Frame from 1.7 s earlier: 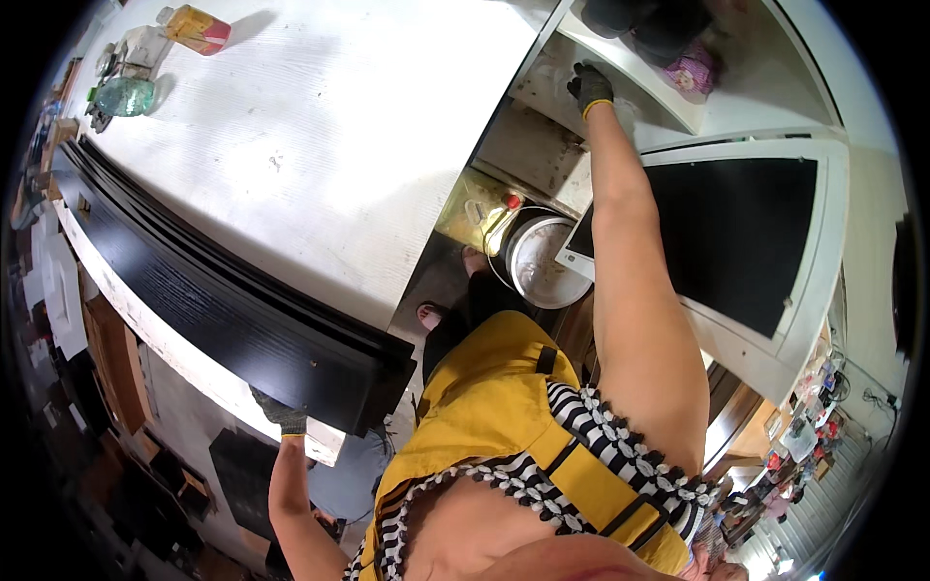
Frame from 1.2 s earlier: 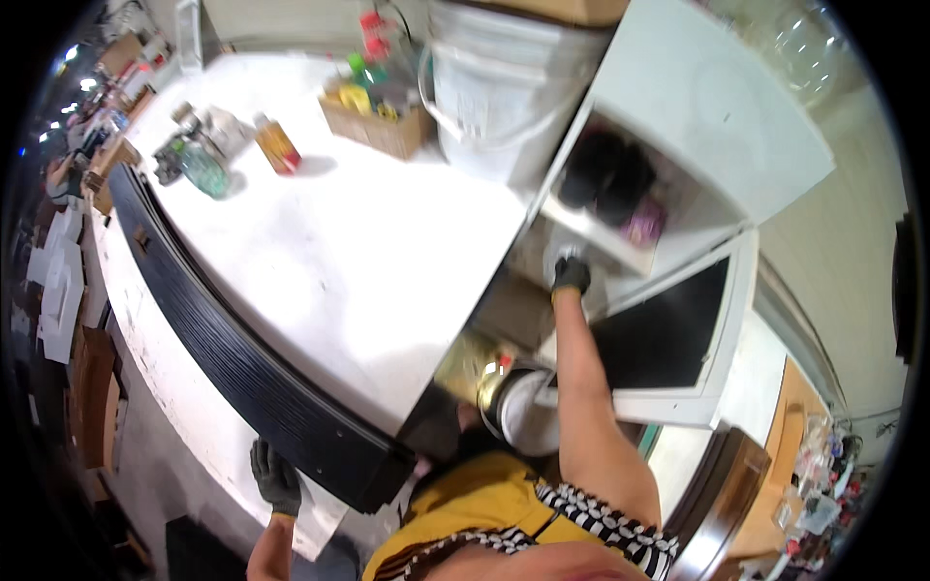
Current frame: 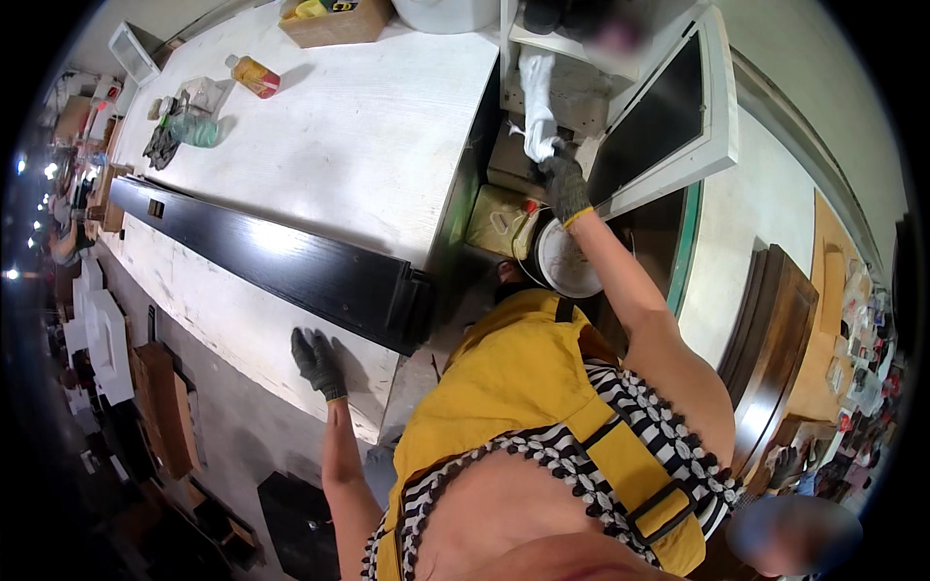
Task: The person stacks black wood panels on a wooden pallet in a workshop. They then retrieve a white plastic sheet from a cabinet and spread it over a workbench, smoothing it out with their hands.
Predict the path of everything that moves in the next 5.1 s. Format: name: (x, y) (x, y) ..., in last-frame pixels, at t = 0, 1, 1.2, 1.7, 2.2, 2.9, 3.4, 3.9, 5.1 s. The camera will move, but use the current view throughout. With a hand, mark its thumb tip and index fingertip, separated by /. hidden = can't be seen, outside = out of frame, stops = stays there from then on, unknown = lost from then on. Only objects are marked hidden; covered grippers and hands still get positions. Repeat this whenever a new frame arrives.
white sheet: (538, 102) (511, 106) (483, 95) (288, 161) (247, 290) (201, 336) (187, 331) (167, 378) (230, 443)
white cabinet door with cane panel: (661, 123) (661, 123) (661, 123) (627, 83) (594, 61) (561, 106) stops
left hand: (312, 337)/(297, 328) (488, 111)/(492, 107) (444, 100)/(454, 95) (143, 274)/(140, 257) (134, 443)/(122, 436) (140, 461)/(109, 444) (183, 463)/(163, 463) (208, 522)/(188, 516) (201, 510)/(170, 500)
right hand: (547, 159)/(544, 144) (517, 184)/(511, 164) (535, 197)/(523, 183) (526, 200)/(517, 193) (532, 88)/(533, 71) (335, 216)/(309, 205) (135, 87)/(106, 121) (108, 133)/(82, 173) (111, 453)/(98, 422)

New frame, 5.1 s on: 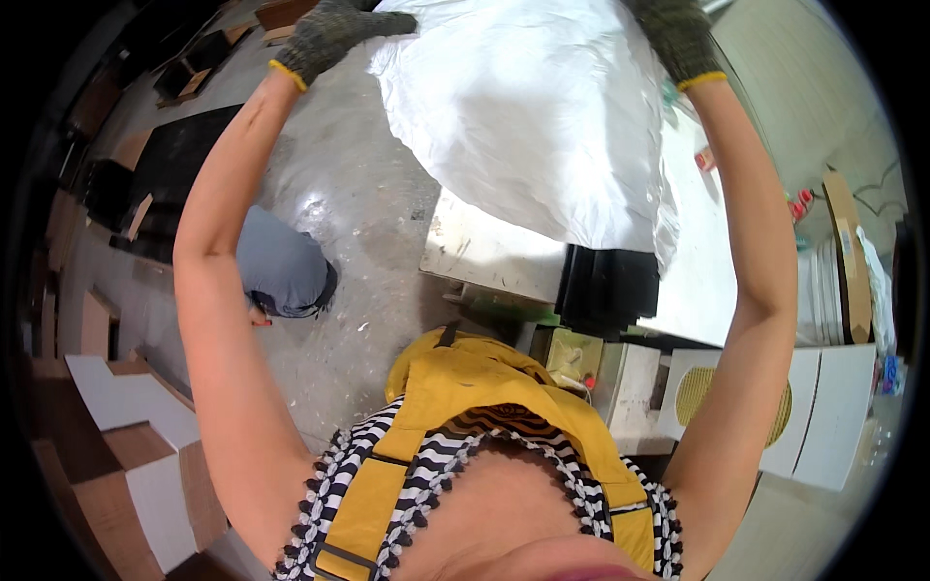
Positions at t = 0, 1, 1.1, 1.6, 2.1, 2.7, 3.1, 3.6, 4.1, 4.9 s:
white sheet: (530, 116) (507, 86) (521, 81) (540, 67) (579, 75) (549, 225) (565, 242) (574, 271) (590, 249) (585, 249)
left hand: (418, 29)/outside outside outside outside outside (351, 185)/(352, 174) (356, 203)/(365, 191) (346, 216)/(354, 207) (430, 186)/(445, 173) (592, 216)/(618, 204)
right hand: outside (752, 92)/(762, 89) (768, 92)/(777, 83) (790, 105)/(798, 90) (832, 178)/(820, 149) (718, 329)/(722, 316) (709, 355)/(710, 344) (684, 387)/(692, 383) (743, 318)/(747, 304) (632, 206)/(667, 178)

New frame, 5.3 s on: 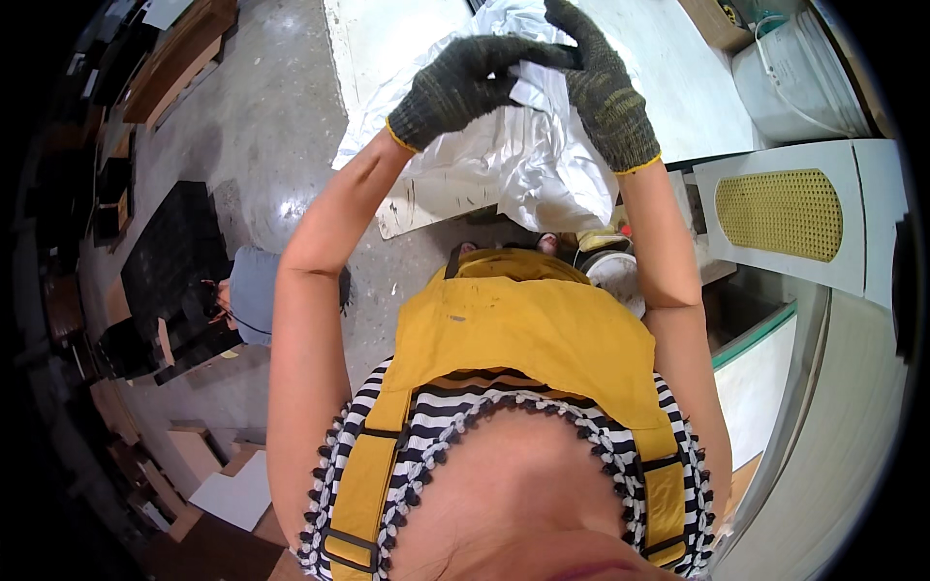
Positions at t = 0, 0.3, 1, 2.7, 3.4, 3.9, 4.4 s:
white sheet: (516, 145) (522, 115) (389, 53) (248, 46) outside outside outside
left hand: (519, 85)/(547, 50) (491, 27)/(497, 7) unknown
right hand: (523, 61)/(553, 6) (604, 178)/(595, 155) (518, 103)/(510, 62) (245, 7)/outside outside outside outside

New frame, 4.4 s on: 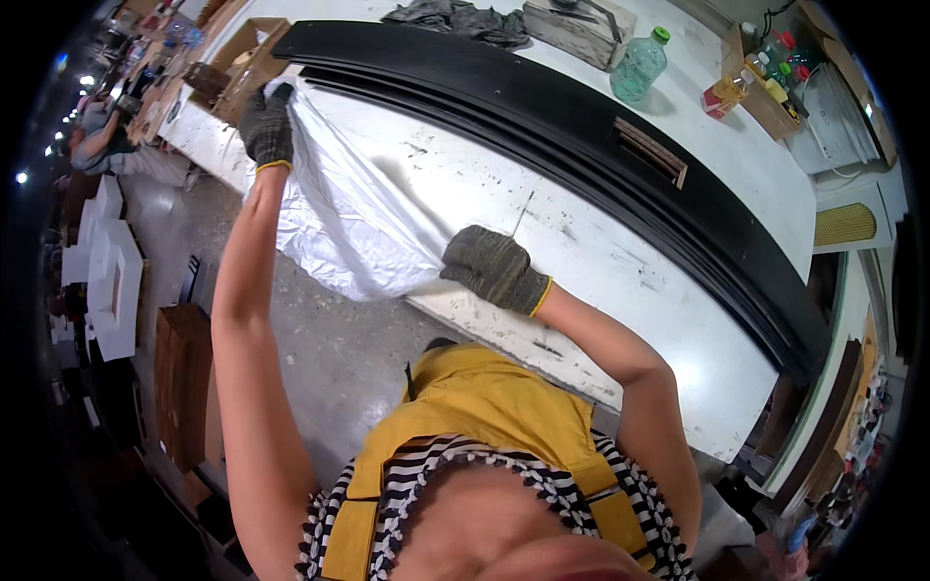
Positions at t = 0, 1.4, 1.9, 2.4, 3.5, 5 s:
white sheet: (349, 218) (392, 226) (392, 226) (392, 226) (373, 223) (389, 229)
small flat metal blade: hidden hidden hidden (541, 208) (535, 271) (534, 270)
left hand: (288, 84)/(272, 84) (468, 233)/(460, 190) (469, 229)/(460, 183) (494, 246)/(485, 196) (479, 274)/(489, 216) (505, 269)/(519, 262)
right hand: (452, 272)/(454, 259) (629, 38)/(634, 31) unknown

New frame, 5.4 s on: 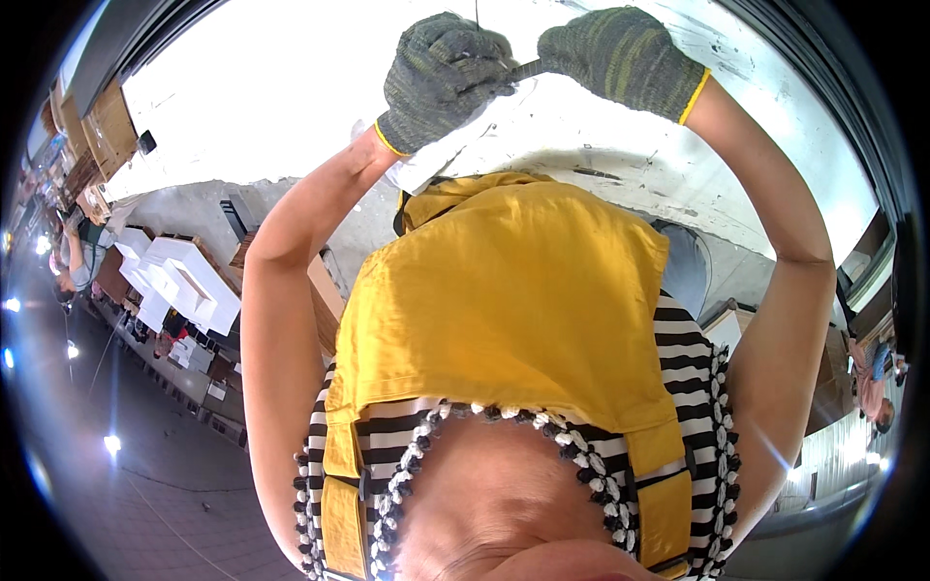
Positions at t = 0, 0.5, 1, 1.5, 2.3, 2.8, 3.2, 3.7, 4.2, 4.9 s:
white sheet: (334, 94) (334, 90) (330, 94) (331, 91) (329, 79) (321, 86) stops
small flat metal blade: (527, 68) (517, 79) (532, 87) (542, 101) (542, 75) (534, 82) (523, 86) (531, 108) (642, 123) hidden
left hand: (500, 85)/(510, 68) (496, 84)/(505, 69) (490, 76)/(506, 69) (494, 71)/(510, 68) (499, 76)/(504, 65) (490, 95)/(500, 80) (495, 98)/(502, 82) (488, 86)/(502, 78) (492, 89)/(498, 73) (511, 105)/(505, 95)
right hand: (563, 66)/(574, 60) (544, 67)/(552, 63) (546, 80)/(553, 72) (573, 109)/(563, 94) (579, 90)/(569, 65) (567, 89)/(562, 69) (552, 87)/(548, 71) (555, 107)/(557, 98) (668, 158)/(649, 137) unknown

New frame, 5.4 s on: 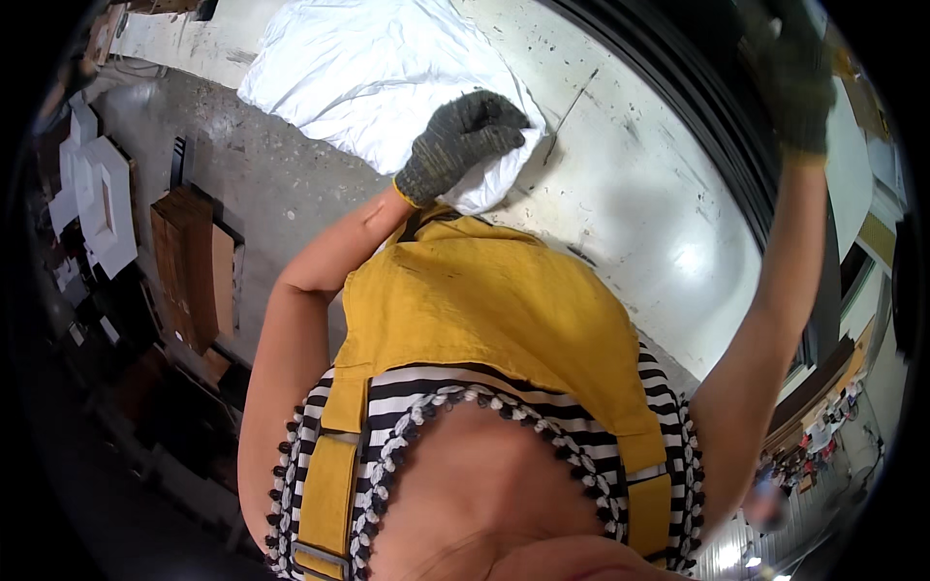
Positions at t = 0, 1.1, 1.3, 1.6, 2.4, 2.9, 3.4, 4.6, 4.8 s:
white sheet: (385, 87) (434, 198) (439, 202) (451, 203) (433, 186) (436, 203) (431, 209) (461, 196) (457, 223)
left hand: (510, 139)/(518, 123) (458, 146)/(465, 131) (447, 147)/(462, 130) (453, 154)/(466, 133) (400, 129)/(450, 64) (459, 116)/(465, 94) (429, 123)/(435, 98) (455, 126)/(476, 97) (477, 151)/(491, 127)

